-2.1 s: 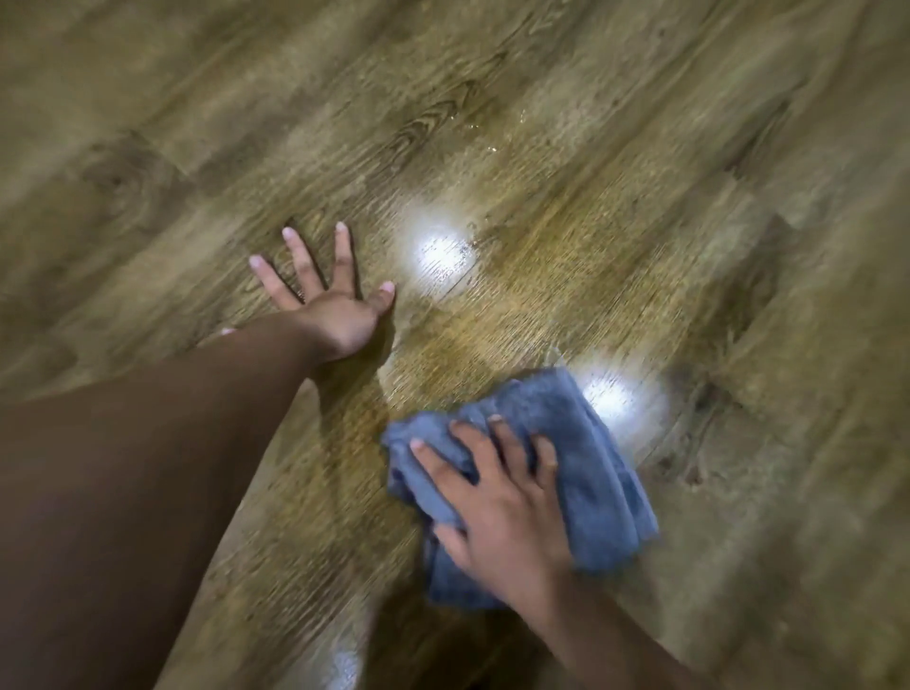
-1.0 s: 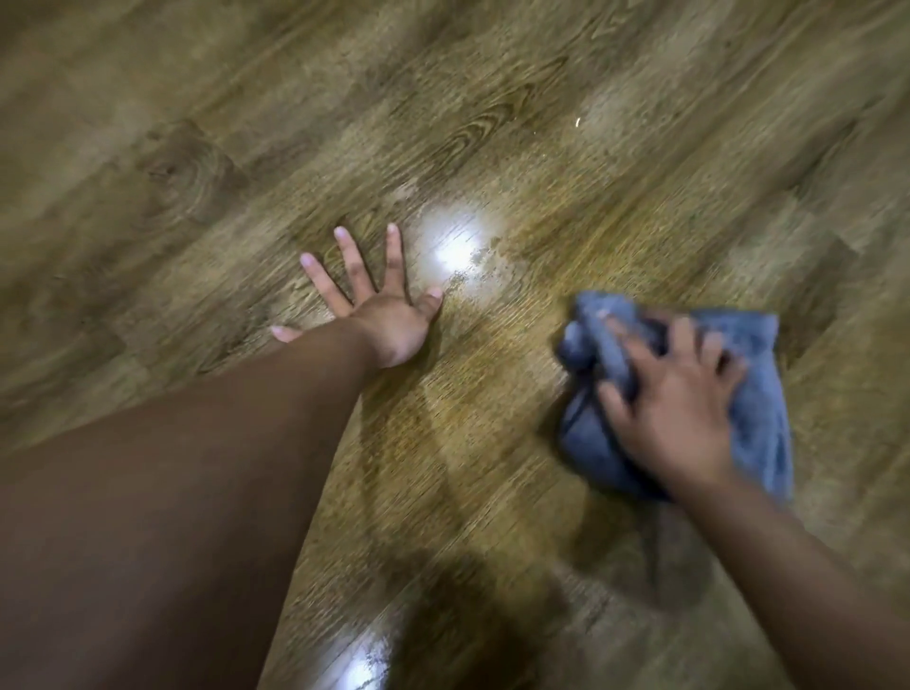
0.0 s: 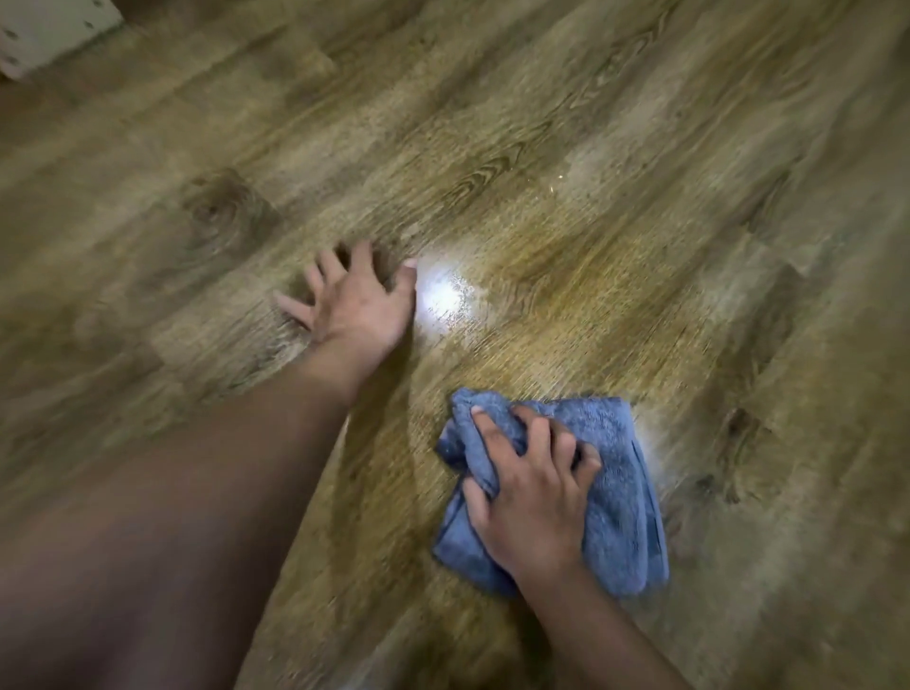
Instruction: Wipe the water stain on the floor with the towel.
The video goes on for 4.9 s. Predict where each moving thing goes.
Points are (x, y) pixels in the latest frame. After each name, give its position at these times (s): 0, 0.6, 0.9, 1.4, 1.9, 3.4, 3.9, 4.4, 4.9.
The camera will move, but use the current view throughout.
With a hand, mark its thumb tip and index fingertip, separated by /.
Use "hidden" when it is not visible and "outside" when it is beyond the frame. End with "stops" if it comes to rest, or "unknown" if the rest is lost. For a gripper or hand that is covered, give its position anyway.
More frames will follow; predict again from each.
blue towel: (555, 491) (497, 265) (486, 242) (529, 348) (529, 349) (512, 254) (610, 123) (508, 272) (551, 112)
left hand: (411, 259)/(376, 250) (356, 265)/(331, 238) (357, 263)/(331, 237) (365, 242)/(333, 238) (430, 165)/(372, 111) (436, 167)/(383, 109) (435, 160)/(380, 100) stops
right hand: (470, 485)/(488, 415) (422, 239)/(442, 202) (415, 223)/(435, 179) (462, 339)/(479, 287) (458, 346)/(473, 291) (443, 261)/(447, 204) (553, 103)/(574, 79) (434, 294)/(437, 230) (493, 87)/(509, 61)

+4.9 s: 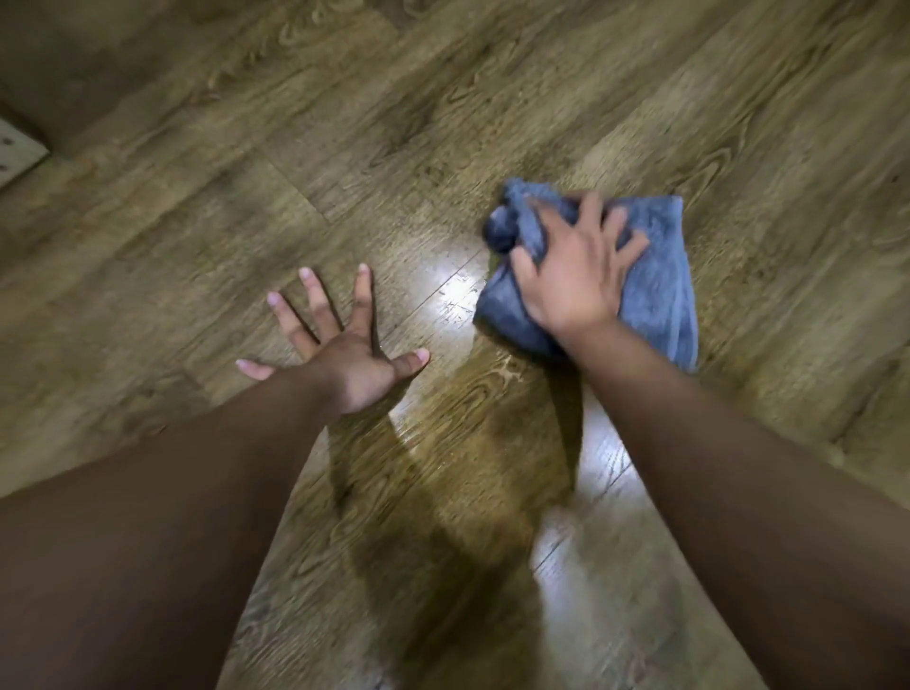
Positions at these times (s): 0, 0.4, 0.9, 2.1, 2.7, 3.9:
blue towel: (591, 276) (571, 291) (552, 498) (499, 315) (476, 320) (481, 621)
left hand: (440, 361)/(373, 272) (433, 343)/(373, 272) (404, 320)/(366, 268) (344, 275)/(318, 237) (330, 280)/(318, 236) (180, 397)/(155, 364)
right hand: (519, 244)/(540, 201) (487, 292)/(497, 240) (458, 490)/(468, 422) (419, 306)/(433, 253) (393, 305)/(414, 254) (381, 622)/(394, 540)

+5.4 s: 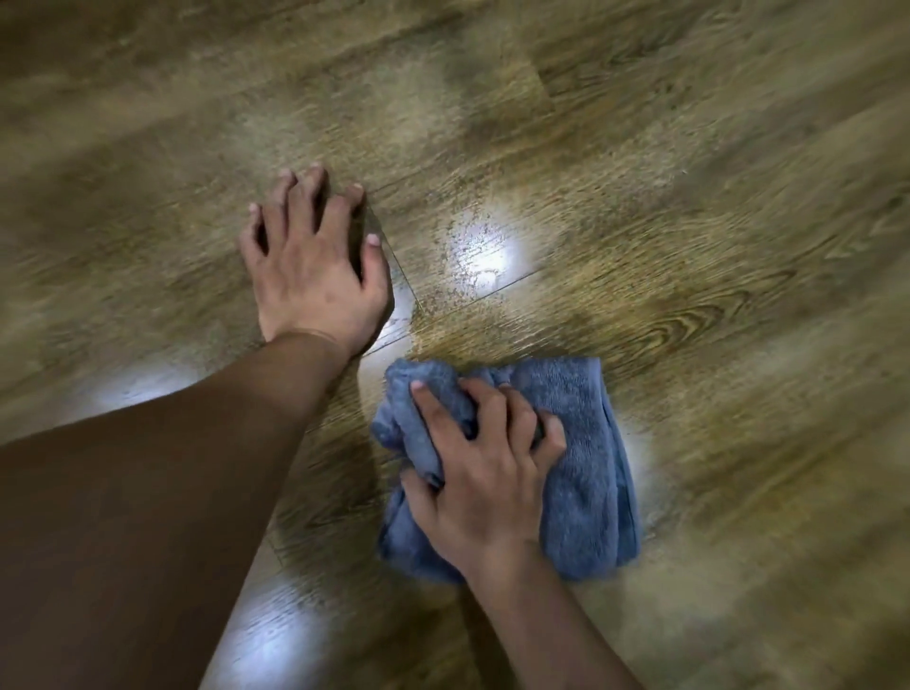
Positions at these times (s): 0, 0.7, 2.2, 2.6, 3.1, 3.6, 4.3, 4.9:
blue towel: (509, 469) (519, 143) (396, 148) (396, 298) (400, 450) (345, 159) (387, 475) (381, 495)
left hand: (366, 238)/(347, 193) (366, 239)/(353, 194) (213, 276)/(187, 233) (210, 277)/(185, 233) (202, 277)/(183, 230) (198, 281)/(187, 228) (200, 283)/(189, 231) outside
right hand: (409, 456)/(424, 380) (432, 116)/(458, 71) (291, 140)/(309, 92) (300, 322)/(305, 250) (299, 461)/(303, 386) (235, 145)/(260, 92) (290, 496)/(300, 410) (297, 497)/(299, 420)

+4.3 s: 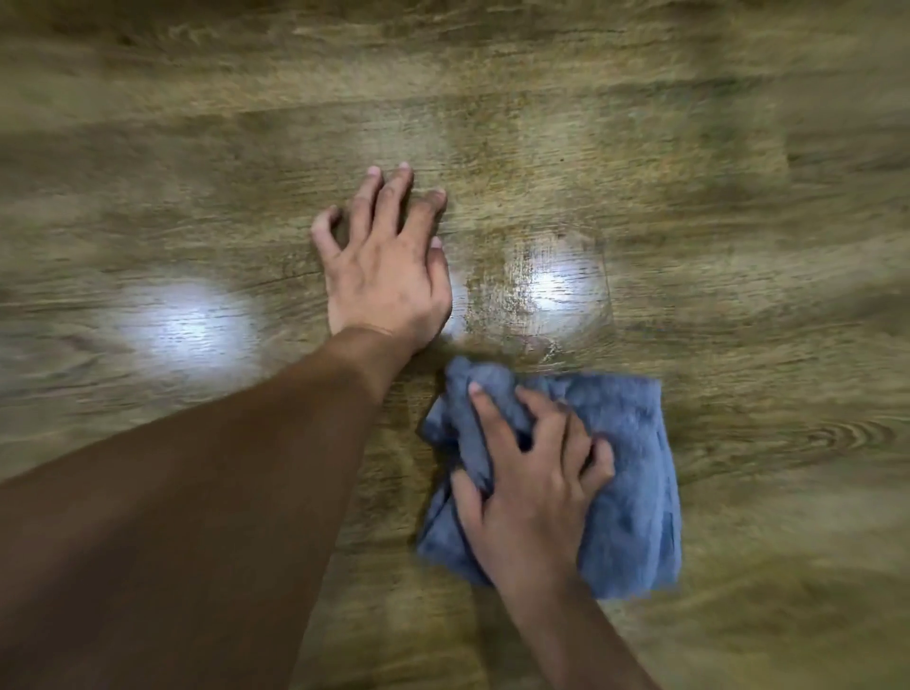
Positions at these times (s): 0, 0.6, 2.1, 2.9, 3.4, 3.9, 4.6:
blue towel: (555, 478) (544, 495) (380, 464) (383, 240) (373, 536) (234, 283) (676, 459)
left hand: (429, 247)/(430, 197) (251, 254)/(225, 202) (227, 255)/(220, 198) (220, 265)/(224, 201) (43, 343)/(26, 292) (53, 343)/(38, 289) (540, 311)/(553, 255)
right hand: (457, 466)/(479, 390) (457, 468)/(475, 399) (287, 451)/(303, 375) (289, 241)/(309, 182) (281, 535)/(291, 464) (121, 284)/(140, 223) (604, 413)/(627, 357)

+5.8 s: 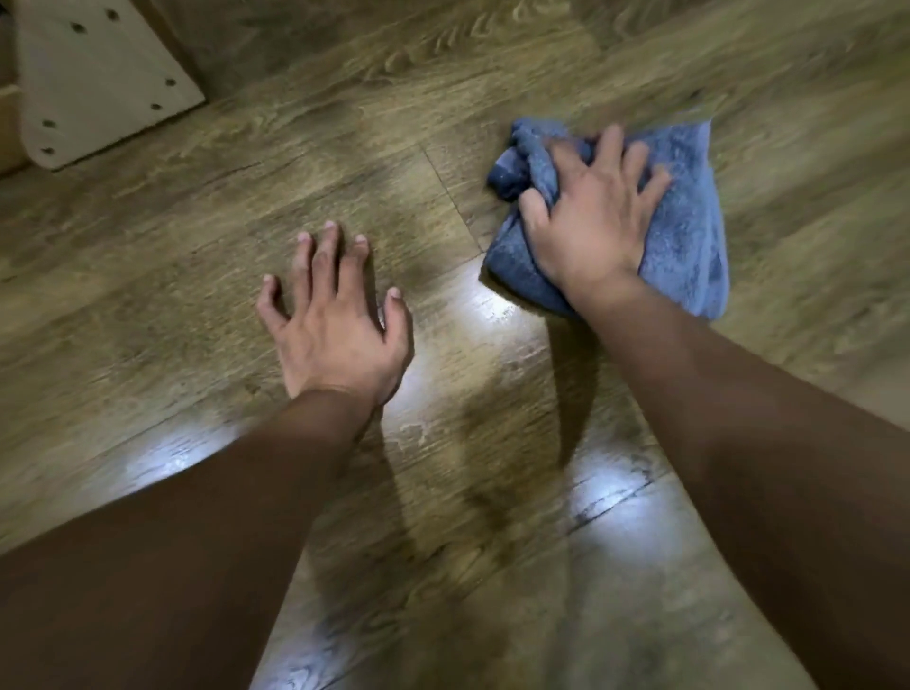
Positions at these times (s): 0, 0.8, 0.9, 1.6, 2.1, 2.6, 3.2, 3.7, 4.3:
blue towel: (611, 222) (787, 608) (809, 571) outside (851, 439) outside outside outside outside
left hand: (390, 289)/(356, 243) (702, 366)/(675, 252) (707, 366)/(677, 252) (716, 376)/(686, 261) (699, 365)/(668, 257) (883, 527)/(878, 468) (876, 528)/(864, 465) (867, 525)/(864, 467) (698, 588)/(630, 414)
right hand: (531, 192)/(558, 153) (710, 539)/(740, 482) (743, 497)/(773, 447) (878, 213)/(901, 198) (784, 396)/(818, 357) outside outside outside outside

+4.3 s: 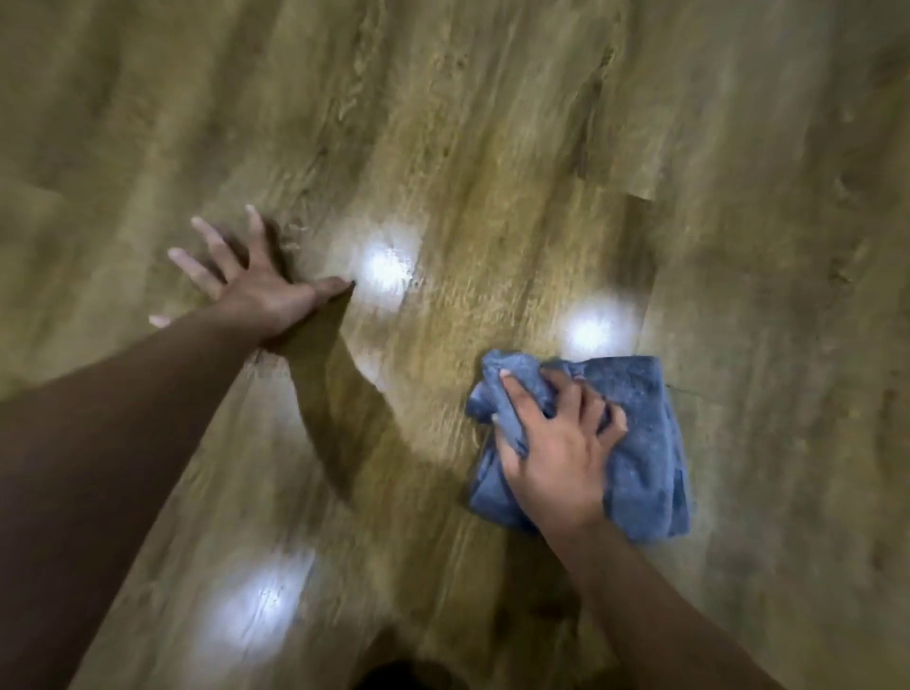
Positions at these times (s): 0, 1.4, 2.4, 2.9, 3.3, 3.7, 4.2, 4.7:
blue towel: (580, 447) (454, 388) (283, 350) (309, 271) (313, 209) (293, 245) (301, 403) (793, 447)
left hand: (359, 280)/(260, 217) (291, 275)/(246, 225) (158, 246)/(146, 250) (150, 253)/(131, 247) (54, 313)/(21, 300) (53, 326)/(14, 314) (139, 294)/(130, 273) (598, 334)/(592, 274)
right hand: (506, 428)/(515, 378) (403, 412)/(394, 350) (217, 406)/(194, 352) (256, 306)/(236, 262) (260, 223)/(250, 181) (225, 244)/(211, 184) (254, 445)/(223, 389) (737, 423)/(754, 373)

